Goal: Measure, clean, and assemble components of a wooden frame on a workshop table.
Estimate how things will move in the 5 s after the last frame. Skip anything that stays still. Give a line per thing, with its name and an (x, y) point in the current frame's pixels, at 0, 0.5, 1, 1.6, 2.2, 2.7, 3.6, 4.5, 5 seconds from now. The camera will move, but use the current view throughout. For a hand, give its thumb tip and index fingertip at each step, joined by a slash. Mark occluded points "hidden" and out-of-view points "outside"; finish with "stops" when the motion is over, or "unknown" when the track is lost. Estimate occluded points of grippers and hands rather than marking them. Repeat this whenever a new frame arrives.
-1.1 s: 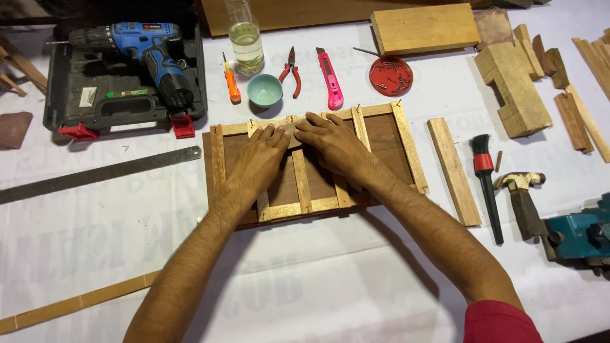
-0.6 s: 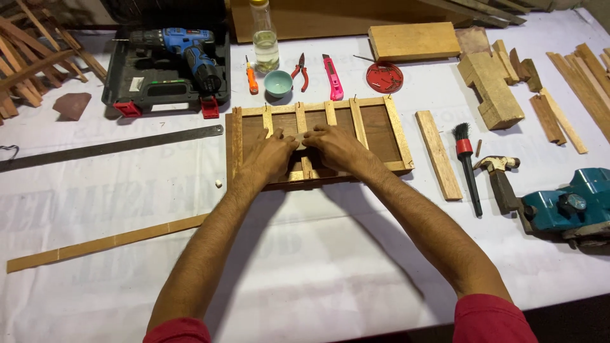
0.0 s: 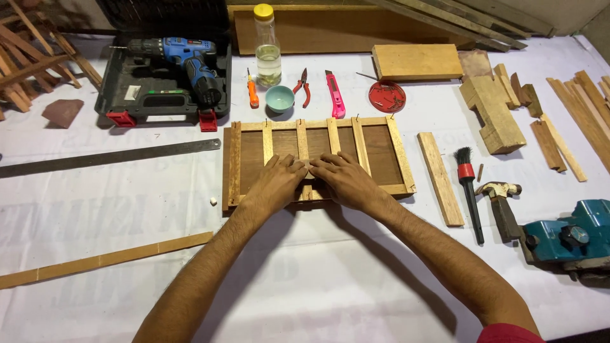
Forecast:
folded brown sandpaper: (308, 170) (305, 136) (301, 134) (302, 170) (301, 144) (300, 138) (301, 166) (299, 143) (307, 173)
left hand: (290, 184)/(302, 172) (286, 147)/(301, 132) (286, 149)/(299, 132) (286, 182)/(298, 170) (289, 158)/(296, 144) (291, 150)/(296, 136) (289, 183)/(296, 166) (287, 170)/(296, 144) (299, 192)/(300, 169)
right hand: (322, 188)/(311, 168) (321, 149)/(307, 131) (323, 155)/(306, 136) (320, 185)/(306, 169) (319, 159)/(305, 140) (324, 154)/(305, 137) (318, 184)/(307, 165) (320, 163)/(306, 145) (328, 177)/(311, 170)

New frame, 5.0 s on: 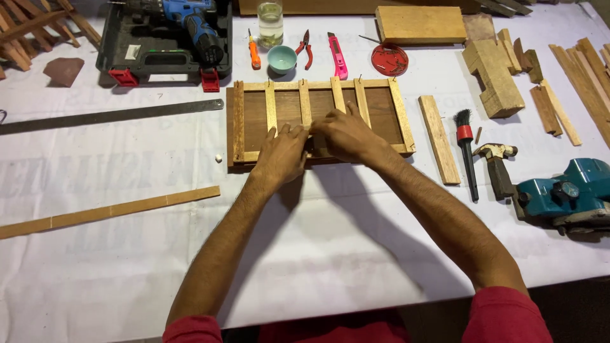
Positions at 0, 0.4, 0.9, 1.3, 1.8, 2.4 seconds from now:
folded brown sandpaper: (309, 136) (243, 139) (183, 150) (188, 153) (178, 158) (178, 158)
left hand: (301, 154)/(303, 132) (241, 138)/(228, 124) (174, 150)/(151, 139) (178, 152)/(156, 139) (241, 113)/(228, 102) (424, 127)/(420, 115)
right hand: (329, 139)/(313, 132) (261, 133)/(253, 119) (199, 141)/(194, 135) (207, 142)/(199, 137) (279, 124)/(279, 117) (453, 135)/(452, 129)

